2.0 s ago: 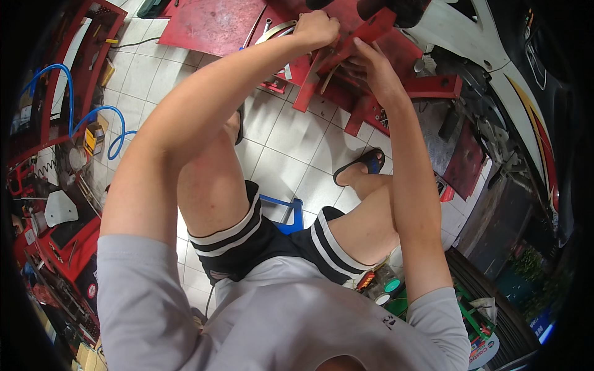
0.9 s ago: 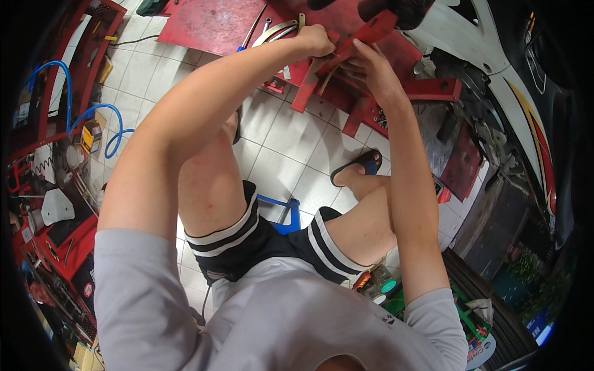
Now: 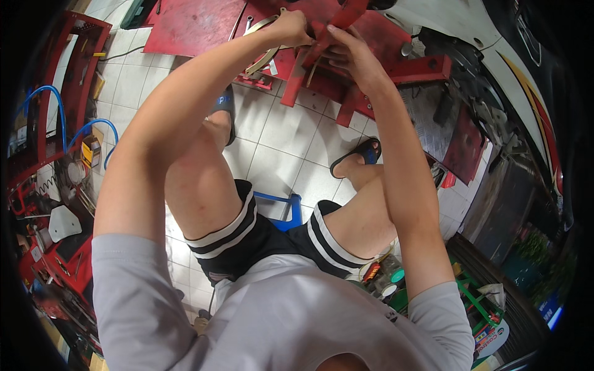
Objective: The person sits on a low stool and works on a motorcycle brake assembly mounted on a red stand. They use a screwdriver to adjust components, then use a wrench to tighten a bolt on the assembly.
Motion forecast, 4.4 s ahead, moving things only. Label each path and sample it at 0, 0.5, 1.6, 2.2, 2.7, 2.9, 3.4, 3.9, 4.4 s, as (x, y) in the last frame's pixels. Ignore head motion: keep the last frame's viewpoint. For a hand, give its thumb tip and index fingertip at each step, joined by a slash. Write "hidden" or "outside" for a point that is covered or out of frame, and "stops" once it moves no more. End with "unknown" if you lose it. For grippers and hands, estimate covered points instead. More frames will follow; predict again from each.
short brass bracket: (313, 72) (313, 72) (313, 72) (313, 72) (311, 55) (336, 64) (333, 66) (331, 63) (354, 29)
left hand: (312, 43)/(303, 36) (303, 59)/(303, 57) (331, 74)/(318, 62) (262, 109)/(257, 100) (273, 44)/(274, 40) (298, 34)/(299, 34) (299, 33)/(309, 25) (296, 31)/(312, 29) (299, 40)/(305, 37)
right hand: (330, 29)/(330, 27) (332, 32)/(332, 30) (416, 73)/(401, 71) (401, 98)/(402, 101) (398, 93)/(395, 92) (369, 87)/(370, 83) (311, 50)/(306, 52) (305, 43)/(302, 43) (317, 38)/(311, 40)

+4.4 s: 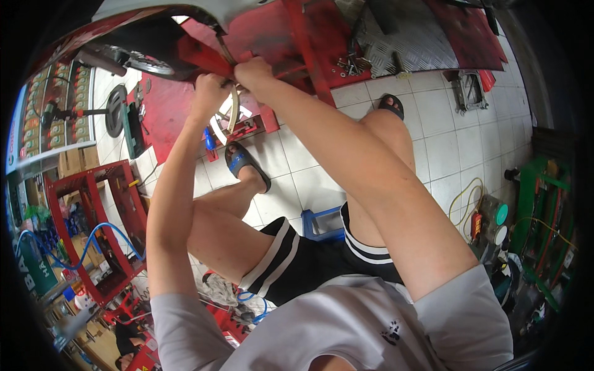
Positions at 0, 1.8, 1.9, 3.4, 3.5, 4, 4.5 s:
short brass bracket: (226, 50) (244, 88) (244, 88) (248, 90) (248, 87) (243, 87) (243, 87)
left hand: (230, 83)/(233, 77) (234, 72)/(235, 67) (234, 72)/(234, 67) (233, 77)/(234, 67) (234, 75)/(234, 66) (229, 97)/(226, 97) (232, 81)/(224, 82)
right hand: (240, 70)/(241, 74) (250, 77)/(246, 72) (248, 77)/(246, 72) (248, 74)/(245, 69) (249, 75)/(244, 69) (257, 61)/(260, 59) (313, 94)/(307, 88)

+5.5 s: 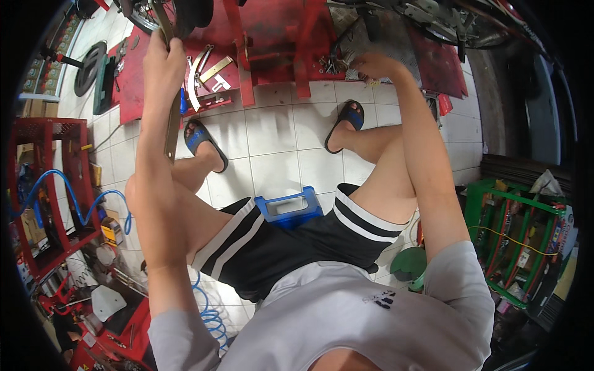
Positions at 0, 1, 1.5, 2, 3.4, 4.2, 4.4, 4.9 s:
long curved brass bar: (174, 88) (182, 98) (189, 94) (192, 98) (266, 18) (263, 70) stops
silver bolt: hidden hidden hidden hidden (303, 38) (304, 27) (298, 33) (290, 41)
left hand: (175, 39)/(175, 36) (164, 28)/(170, 26) (172, 25)/(176, 24) (178, 25)/(181, 26) (296, 40)/(292, 41) (292, 44)/(288, 50) (291, 42)/(281, 51) (283, 41)/(272, 47)
right hand: (357, 69)/(352, 73) (335, 73)/(339, 68) (344, 61)/(342, 60) (327, 71)/(330, 66) (312, 39)/(308, 36) (304, 23)/(296, 9) (300, 29)/(291, 18) (299, 42)/(292, 29)

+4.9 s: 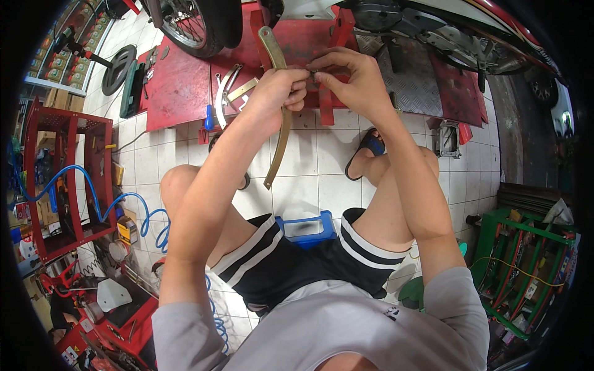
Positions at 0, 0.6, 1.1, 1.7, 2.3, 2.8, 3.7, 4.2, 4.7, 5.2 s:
long curved brass bar: (286, 111) (287, 114) (298, 127) (291, 135) (300, 106) (307, 101) (289, 106) (284, 113) (276, 108) (277, 105)
silver bolt: (313, 74) (316, 63) (303, 47) (277, 64) (285, 53) (281, 55) (279, 57) hidden hidden hidden
left hand: (306, 74)/(295, 80) (296, 62)/(299, 77) (313, 86)/(315, 94) (301, 93)/(304, 98) (266, 76)/(277, 91) (278, 88)/(282, 91) (264, 80)/(253, 75) (257, 58)/(263, 57) (260, 57)/(256, 54) (259, 57)/(257, 55)
right hand: (321, 76)/(315, 62) (323, 59)/(328, 54) (311, 53)/(315, 45) (283, 71)/(291, 59) (282, 54)/(287, 53) (284, 52)/(287, 55) (277, 56)/(280, 57) (279, 58)/(279, 60) (279, 62)/(276, 59) (281, 63)/(277, 61)

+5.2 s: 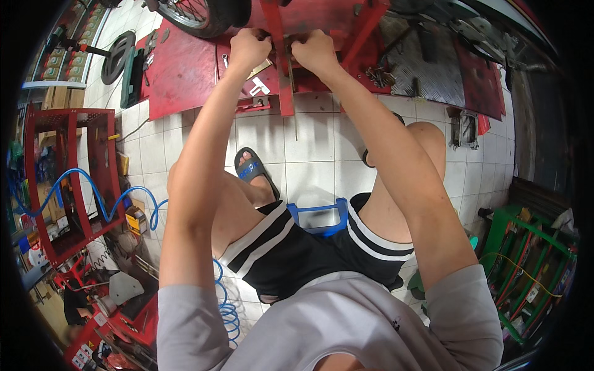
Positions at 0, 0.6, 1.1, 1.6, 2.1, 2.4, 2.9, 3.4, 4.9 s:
small metal nut: hidden hidden hidden hidden (296, 43) (279, 39) (275, 41) stops
left hand: (269, 37)/(266, 35) (272, 40)/(270, 40) (259, 48)/(253, 46) (260, 63)/(254, 60) (289, 50)/(289, 32) (272, 44)/(275, 35) (268, 40)/(267, 37) (268, 40)/(270, 40) (273, 35)/(275, 41)
right hand: (295, 43)/(290, 41) (376, 96)/(377, 94) (358, 77)/(360, 73) (368, 96)/(370, 90) (301, 42)/(298, 45) (288, 37)/(285, 44) (298, 32)/(291, 31) stops

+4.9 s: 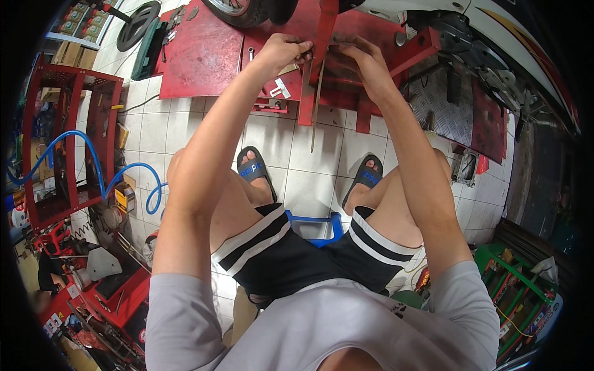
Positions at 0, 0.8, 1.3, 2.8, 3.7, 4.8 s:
left hand: (313, 41)/(312, 48) (303, 26)/(305, 29) (297, 20)/(303, 25) (308, 46)/(306, 45) (310, 45)/(311, 44) (306, 72)/(309, 84)
right hand: (342, 47)/(335, 42) (343, 48)/(336, 43) (345, 46)/(337, 42) (345, 44)/(336, 40) (346, 45)/(336, 44) (328, 92)/(331, 90)

